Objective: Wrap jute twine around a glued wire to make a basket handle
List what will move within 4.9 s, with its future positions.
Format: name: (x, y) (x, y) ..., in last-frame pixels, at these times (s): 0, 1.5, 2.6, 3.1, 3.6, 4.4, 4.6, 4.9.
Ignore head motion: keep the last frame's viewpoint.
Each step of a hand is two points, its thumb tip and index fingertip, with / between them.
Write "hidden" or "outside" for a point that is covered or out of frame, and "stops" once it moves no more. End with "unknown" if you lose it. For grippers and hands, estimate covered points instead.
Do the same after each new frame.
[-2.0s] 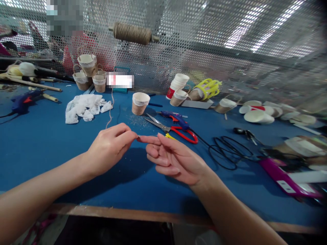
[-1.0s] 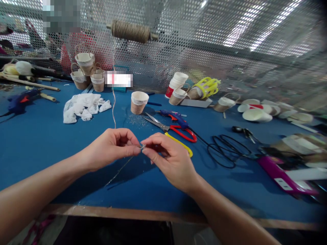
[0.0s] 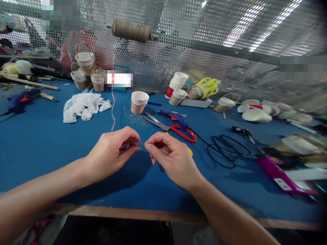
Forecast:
left hand: (137, 146)/(137, 144) (136, 146)/(139, 141) (138, 147)/(142, 148) (139, 147)/(142, 149) (138, 146)/(142, 144) (139, 142)/(141, 143) stops
right hand: (146, 145)/(148, 148) (148, 145)/(145, 143) (146, 145)/(150, 146) (144, 147)/(147, 147) (145, 147)/(147, 146) (150, 145)/(149, 145) (152, 139)/(155, 142) (148, 140)/(149, 141)

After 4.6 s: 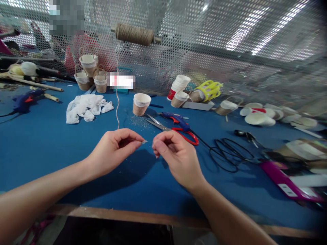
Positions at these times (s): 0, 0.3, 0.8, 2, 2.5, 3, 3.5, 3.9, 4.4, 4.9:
thin metal wire with twine: (144, 142) (145, 142) (145, 148) (144, 150) (140, 142) (117, 161) (117, 161) (118, 161) (143, 148) (144, 149)
left hand: (140, 143)/(143, 144) (139, 144)/(144, 143) (142, 149)/(140, 153) (145, 151)/(140, 154) (143, 143)/(136, 148) (143, 146)/(137, 152) (144, 148)/(136, 154) (145, 149)/(137, 155) (146, 150)/(140, 155) (146, 151)/(140, 155)
right hand: (154, 142)/(157, 145) (150, 142)/(151, 143) (148, 148)/(149, 156) (146, 149)/(147, 150) (154, 140)/(154, 147) (149, 143)/(153, 146) (150, 142)/(148, 145) (146, 148)/(144, 146) (144, 148)/(145, 151) (147, 144)/(149, 147)

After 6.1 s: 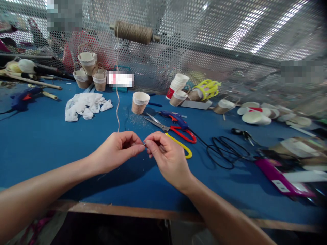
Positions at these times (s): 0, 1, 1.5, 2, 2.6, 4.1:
thin metal wire with twine: (122, 164) (122, 164) (125, 164) (119, 159) (117, 153) (141, 142)
left hand: (145, 146)/(141, 151) (146, 145)/(140, 152) (146, 146)/(140, 151) (143, 138)/(140, 147) (139, 137)/(135, 145) (142, 145)/(134, 150)
right hand: (147, 141)/(146, 145) (148, 139)/(146, 143) (146, 141)/(144, 144) (150, 135)/(151, 141) (143, 147)/(137, 143) (154, 131)/(146, 142)

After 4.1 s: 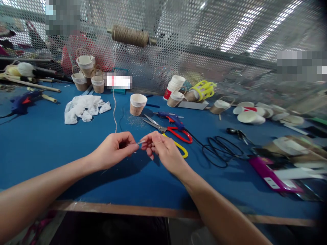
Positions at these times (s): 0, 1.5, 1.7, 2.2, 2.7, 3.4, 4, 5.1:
thin metal wire with twine: (138, 144) (141, 153) (140, 147) (139, 148) (137, 145) (121, 133) (122, 134) (120, 131)
blue hot glue gun: (173, 120) (173, 120) (173, 120) (173, 120) (173, 120) (173, 120) (171, 119) (149, 145)
left hand: (139, 146)/(132, 151) (138, 154)/(135, 157) (138, 150)/(133, 153) (140, 149)/(133, 153) (135, 145)/(130, 148) (122, 135)/(118, 137) (123, 136)/(119, 139) (120, 132)/(116, 135)
right hand: (150, 133)/(142, 144) (140, 141)/(147, 157) (147, 134)/(143, 149) (143, 141)/(143, 146) (142, 140)/(141, 143) (136, 147)/(135, 147) (174, 124)/(175, 125) (149, 154)/(155, 161)

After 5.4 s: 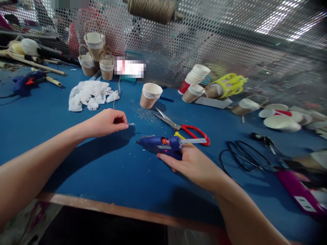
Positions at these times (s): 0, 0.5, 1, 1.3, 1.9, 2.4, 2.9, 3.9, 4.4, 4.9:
thin metal wire with twine: (129, 125) (133, 127) (119, 138) (119, 138) (119, 138) (120, 140) (120, 141) (120, 138) (122, 140) (121, 143)
blue hot glue gun: (162, 146) (185, 135) (197, 138) (197, 139) (197, 138) (201, 137) (200, 138) (201, 138) (206, 136) (204, 136)
left hand: (129, 126)/(124, 129) (134, 130)/(128, 133) (139, 127)/(133, 130) (139, 127)/(133, 130) (140, 128)/(134, 131) (141, 128)/(135, 132) (141, 128)/(135, 132) (142, 128)/(135, 132) (142, 126)/(137, 131) (143, 127)/(139, 134)
right hand: (160, 154)/(167, 164) (172, 146)/(168, 146) (179, 147)/(174, 147) (178, 149)/(173, 147) (179, 149)/(173, 147) (182, 149)/(175, 147) (182, 149)/(175, 148) (182, 148)/(175, 147) (185, 147)/(178, 147) (182, 147)/(177, 147)

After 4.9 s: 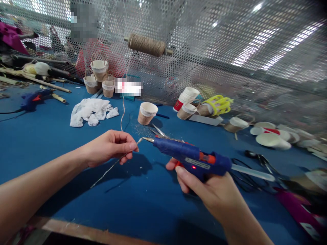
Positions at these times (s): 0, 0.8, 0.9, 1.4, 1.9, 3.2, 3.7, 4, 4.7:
thin metal wire with twine: (118, 161) (116, 163) (116, 163) (111, 148) (129, 141) (118, 165) (118, 165) (117, 166) (116, 167)
blue hot glue gun: (193, 157) (191, 157) (194, 157) (184, 158) (170, 167) (190, 157) (191, 158) stops
left hand: (139, 145)/(135, 152) (138, 144)/(136, 152) (138, 144)/(135, 152) (129, 139)/(125, 143) (129, 143)/(125, 145) (140, 151)/(137, 157) stops
right hand: (175, 166)/(171, 166) (176, 166)/(170, 165) (176, 165)/(171, 164) (173, 168)/(177, 173) (171, 177)/(175, 184) (176, 166)/(173, 166) stops

